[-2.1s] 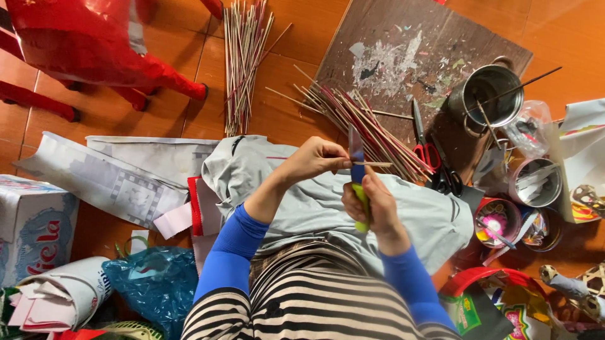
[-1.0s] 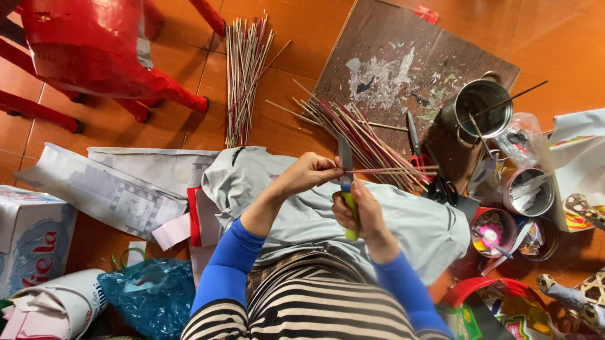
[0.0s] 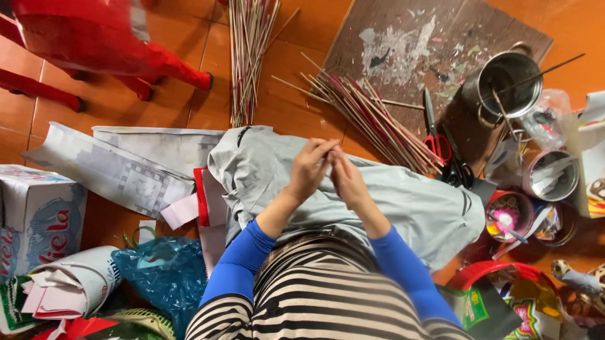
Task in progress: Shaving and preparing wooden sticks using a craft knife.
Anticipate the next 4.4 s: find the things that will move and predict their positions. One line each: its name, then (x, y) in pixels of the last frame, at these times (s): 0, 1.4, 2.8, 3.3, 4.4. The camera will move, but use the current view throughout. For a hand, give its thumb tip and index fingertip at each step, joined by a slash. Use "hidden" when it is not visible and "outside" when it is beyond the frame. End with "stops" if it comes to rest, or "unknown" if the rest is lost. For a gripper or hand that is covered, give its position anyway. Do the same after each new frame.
thin wooden stick: hidden (317, 110) (350, 151) (353, 150) (355, 149)
left hand: (334, 155)/(336, 145) (297, 98)/(298, 100) (351, 150)/(353, 145) (353, 152)/(357, 145) (351, 152)/(363, 142)
right hand: (335, 158)/(327, 150) (363, 173)/(362, 174) (371, 169)/(356, 151) (367, 172)/(360, 148) (371, 163)/(362, 156)

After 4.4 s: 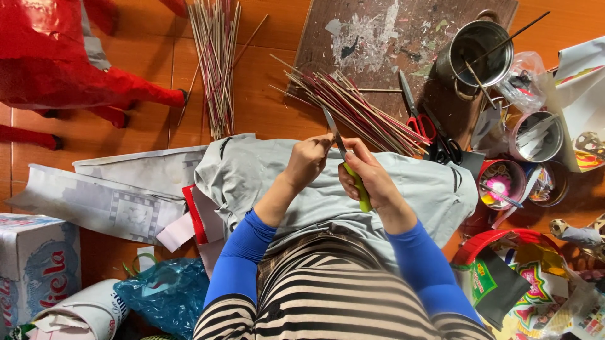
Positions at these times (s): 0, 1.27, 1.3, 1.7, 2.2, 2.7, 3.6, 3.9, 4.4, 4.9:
knife with green handle: (345, 159) (340, 153) (340, 153) (345, 160) (352, 160) (349, 165) (340, 160) (336, 161) (328, 147) (348, 145)
thin wooden stick: (331, 141) (329, 137) (330, 138) (332, 144) (331, 152) (329, 157) (338, 146) (354, 135) (324, 140) (263, 122)
left hand: (327, 144)/(337, 132) (329, 138)/(332, 139) (329, 139)/(331, 141) (333, 148)/(335, 149) (331, 153)/(335, 154) (329, 158)/(336, 159) (325, 150)/(326, 158) (327, 149)/(328, 153) (325, 143)/(327, 135) (257, 125)/(262, 122)
right hand: (347, 152)/(338, 146) (342, 149)/(332, 125) (343, 150)/(332, 125) (352, 158)/(332, 143) (361, 157)/(338, 140) (362, 165)/(333, 149) (350, 157)/(325, 142) (344, 157)/(323, 140) (327, 156)/(340, 122) (344, 146)/(356, 125)

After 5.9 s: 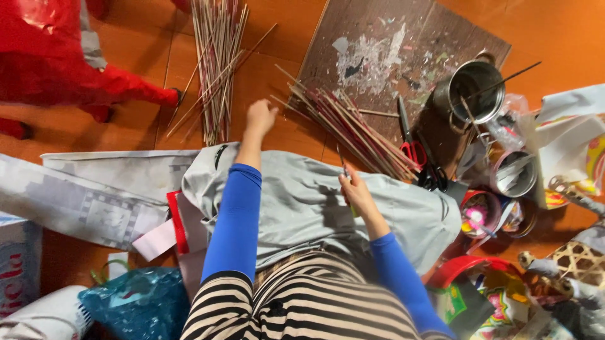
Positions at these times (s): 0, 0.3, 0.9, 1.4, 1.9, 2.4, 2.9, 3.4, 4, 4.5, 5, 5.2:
knife with green handle: (347, 178) (348, 178) (350, 187) (344, 183) (345, 203) (347, 203) (345, 203) (346, 200) (343, 194) (335, 190) (332, 181) (331, 180)
thin wooden stick: hidden (302, 124) (306, 122) (296, 124) (332, 183) (335, 182) (335, 181) (336, 181) (332, 172) (327, 170) (322, 163) (322, 163)
left hand: (277, 106)/(269, 101) (283, 101)/(283, 101) (290, 94)/(288, 93) (291, 109)/(291, 100) (333, 183)/(335, 181) (335, 184)/(338, 180) (335, 183)/(338, 179) (335, 186)/(340, 175) (331, 173)/(336, 174) (327, 171)/(333, 173) (323, 160)/(331, 165) (322, 163)/(328, 160)
right hand: (340, 176)/(342, 163) (341, 178)/(344, 165) (343, 185)/(343, 175) (346, 178)/(341, 160) (352, 204)/(337, 181) (353, 204)/(338, 181) (348, 205)/(337, 179) (348, 201)/(342, 188) (349, 196)/(340, 173) (339, 193)/(332, 167) (336, 181)/(328, 157) (331, 178)/(325, 153)

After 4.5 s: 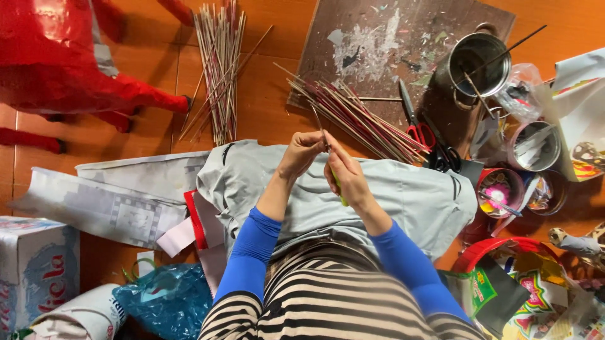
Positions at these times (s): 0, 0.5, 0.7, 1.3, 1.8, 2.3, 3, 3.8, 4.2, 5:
knife with green handle: (328, 154) (327, 149) (326, 148) (327, 163) (335, 162) (341, 161) (390, 122) (388, 119) (388, 120) (334, 165)
thin wooden stick: (323, 142) (319, 137) (320, 138) (318, 141) (339, 136) (297, 107) hidden hidden hidden hidden
left hand: (323, 142)/(330, 144) (320, 134)/(328, 139) (320, 137)/(326, 135) (319, 145)/(318, 134) (332, 141)/(333, 138) (304, 110)/(305, 108) (241, 106)/(241, 106) (266, 136)/(268, 137) (274, 129)/(276, 127) (303, 138)/(304, 126)
right hand: (332, 155)/(324, 133) (329, 147)/(322, 127) (326, 146)/(319, 125) (321, 146)/(315, 127) (333, 144)/(326, 130) (331, 141)/(327, 132) (383, 123)/(391, 121) (386, 119)/(393, 119) (385, 114)/(387, 114) (338, 162)/(325, 139)

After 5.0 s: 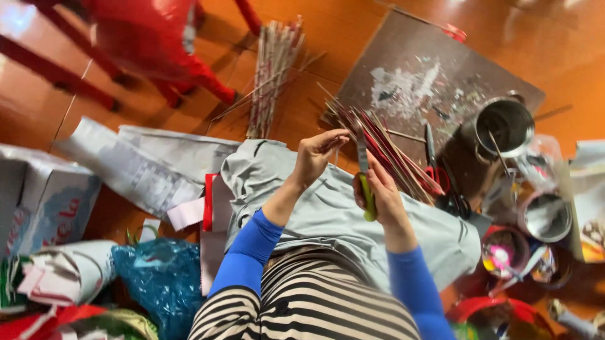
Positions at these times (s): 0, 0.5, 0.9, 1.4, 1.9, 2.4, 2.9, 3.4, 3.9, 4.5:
knife with green handle: (364, 172) (367, 178) (364, 180) (363, 181) (383, 193) (369, 252) (367, 245) (382, 215) (378, 212) (382, 203)
thin wooden stick: (344, 139) (356, 158) (355, 160) (354, 164) (333, 162) (341, 234) (343, 227) (322, 170) (314, 174) (333, 185)
left hand: (341, 142)/(346, 131) (356, 161)/(365, 152) (354, 163)/(359, 158) (353, 169)/(361, 161) (369, 178)/(370, 179) (353, 236)/(351, 241) (353, 228)/(350, 234) (367, 197)/(365, 200) (366, 201)/(359, 202) (365, 196)/(364, 201)
right hand: (370, 169)/(361, 148) (375, 177)/(360, 161) (370, 180)/(359, 161) (369, 179)/(360, 171) (396, 196)/(378, 182) (379, 247)/(353, 235) (377, 240)/(356, 231) (397, 216)/(371, 196) (392, 210)/(372, 199) (392, 202)/(372, 180)

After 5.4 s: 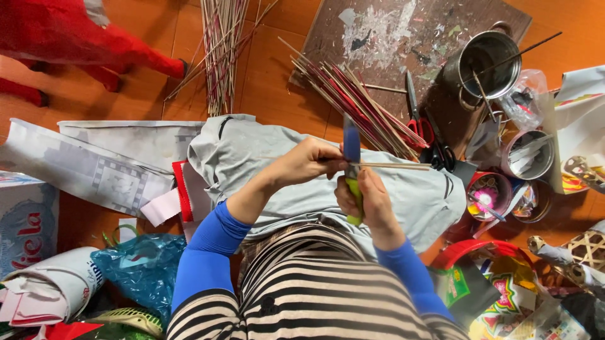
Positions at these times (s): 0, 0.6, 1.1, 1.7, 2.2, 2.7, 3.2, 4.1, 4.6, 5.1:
knife with green handle: (353, 170) (351, 167) (346, 161) (328, 133) (366, 142) (383, 115) (382, 105) (365, 125) (347, 142) (351, 144)
thin wooden stick: (364, 164) (387, 161) (401, 153) (326, 148) (246, 74) (233, 26) hidden hidden hidden hidden
thin wooden stick: hidden hidden hidden hidden hidden hidden hidden (317, 118) (328, 126) (337, 125)
left hand: (345, 167)/(350, 166) (342, 164)/(346, 166) (336, 161)/(338, 163) (327, 144)/(332, 139) (251, 64)/(257, 64) (244, 55)/(237, 43) (273, 124)/(270, 124) (323, 114)/(323, 103) (332, 123)/(331, 118) (337, 123)/(335, 118)
right hand: (367, 170)/(340, 156) (366, 165)/(339, 146) (358, 160)/(332, 143) (332, 138)/(332, 118) (355, 138)/(356, 131) (376, 120)/(378, 118) (387, 107)/(387, 107) (351, 129)/(349, 115) (353, 144)/(340, 119) (358, 143)/(343, 122)

